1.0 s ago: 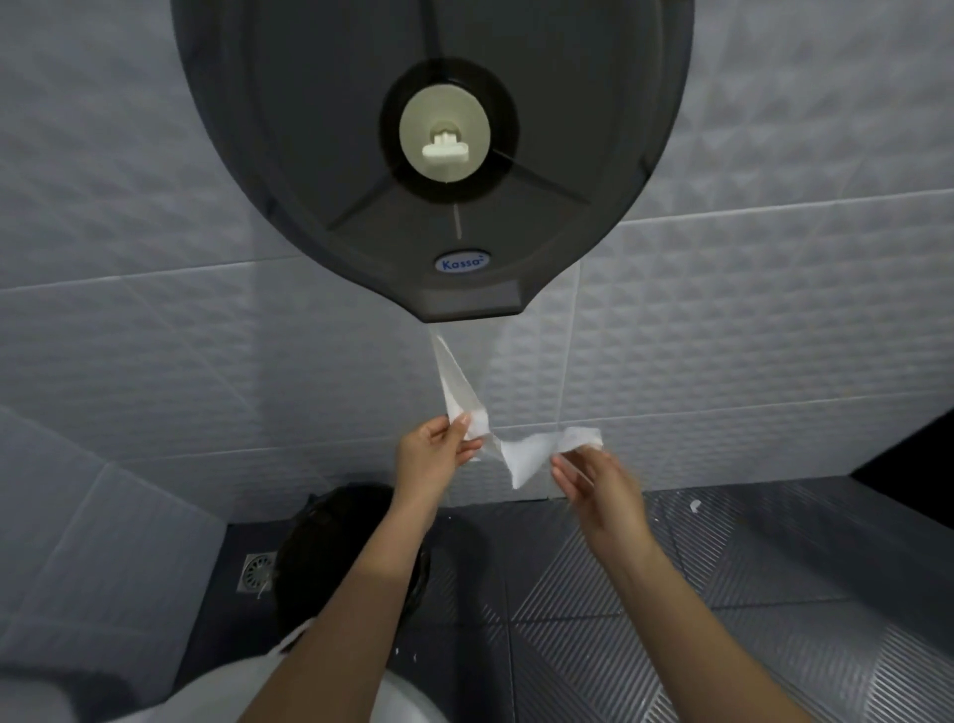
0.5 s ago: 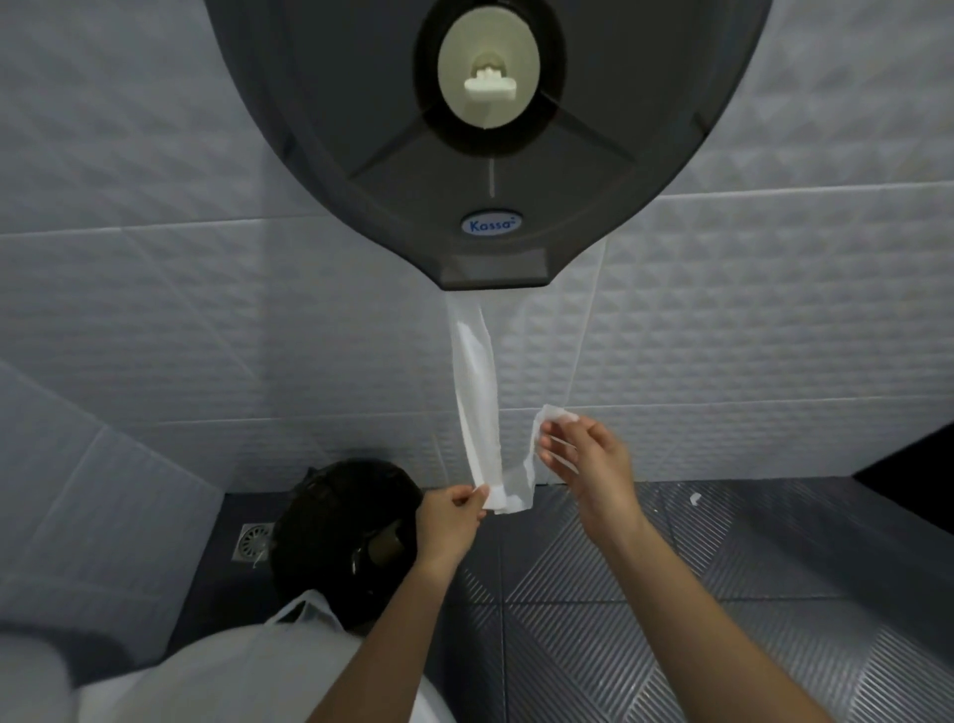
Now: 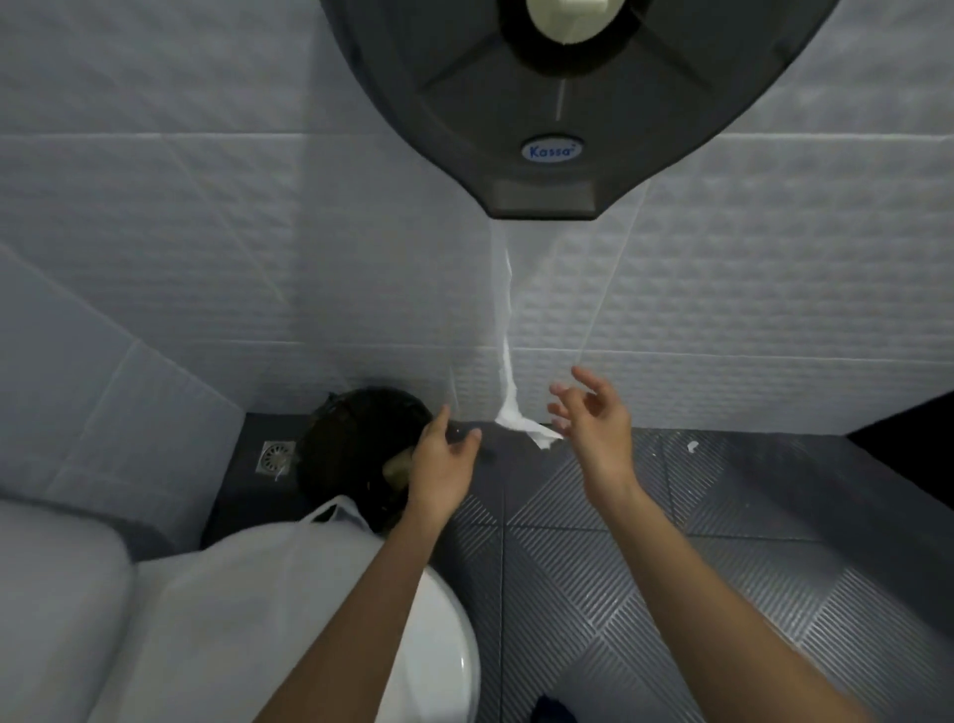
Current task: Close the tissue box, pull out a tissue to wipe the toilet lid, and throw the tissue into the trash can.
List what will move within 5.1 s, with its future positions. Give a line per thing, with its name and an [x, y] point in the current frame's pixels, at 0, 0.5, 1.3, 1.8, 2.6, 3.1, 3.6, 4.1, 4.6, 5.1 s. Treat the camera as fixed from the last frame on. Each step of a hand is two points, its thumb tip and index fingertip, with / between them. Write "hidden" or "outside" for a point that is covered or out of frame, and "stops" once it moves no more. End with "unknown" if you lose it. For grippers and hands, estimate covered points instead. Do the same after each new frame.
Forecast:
thin white plastic bag: [261, 604] [261, 604] [230, 671] [237, 648] [261, 631] [295, 639] [300, 624] [299, 592] [318, 587] [302, 586]
left hand: [476, 431]/[447, 406] [239, 694]/[245, 654] outside [230, 702]/[187, 647] [207, 704]/[235, 636] [249, 720]/[250, 668] [283, 693]/[289, 646] [239, 592]/[225, 558] [251, 574]/[239, 540] [246, 574]/[241, 542]
right hand: [561, 387]/[568, 370] [355, 617]/[347, 612] [324, 639]/[328, 631] [329, 668]/[327, 664] [332, 627]/[316, 590] [323, 645]/[377, 582] [300, 583]/[319, 578] [306, 555]/[318, 505] [334, 620]/[317, 564] [296, 627]/[337, 535]

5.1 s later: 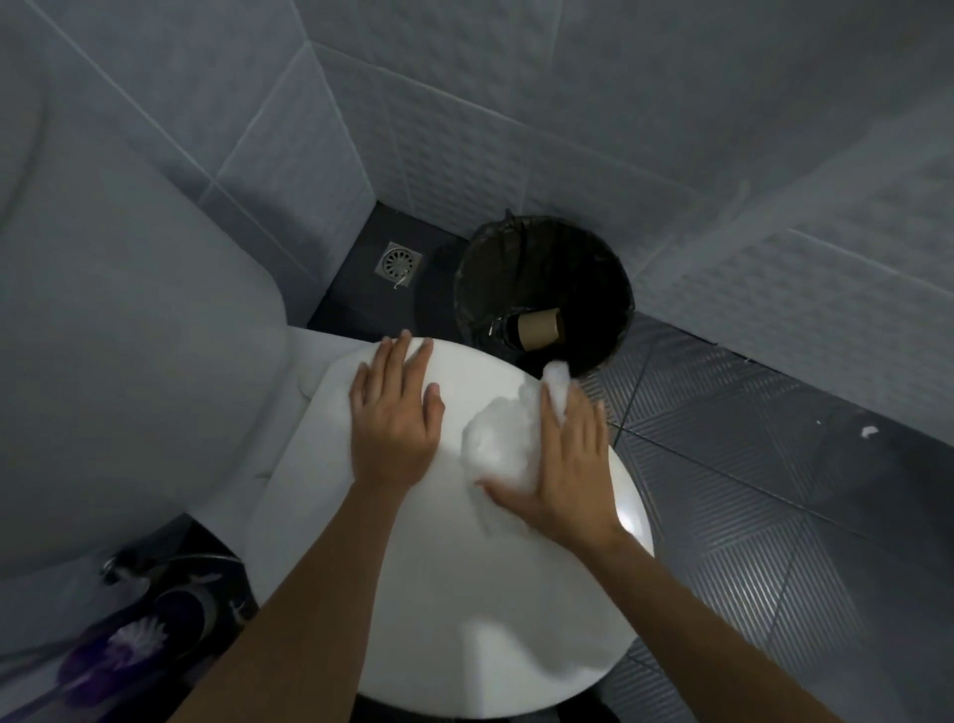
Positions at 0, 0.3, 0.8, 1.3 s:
thin white plastic bag: [514, 432] [538, 383] [528, 287] [520, 304]
right hand: [484, 469]/[544, 385] [557, 388]/[562, 357] [537, 278]/[574, 288] [515, 326]/[508, 340]

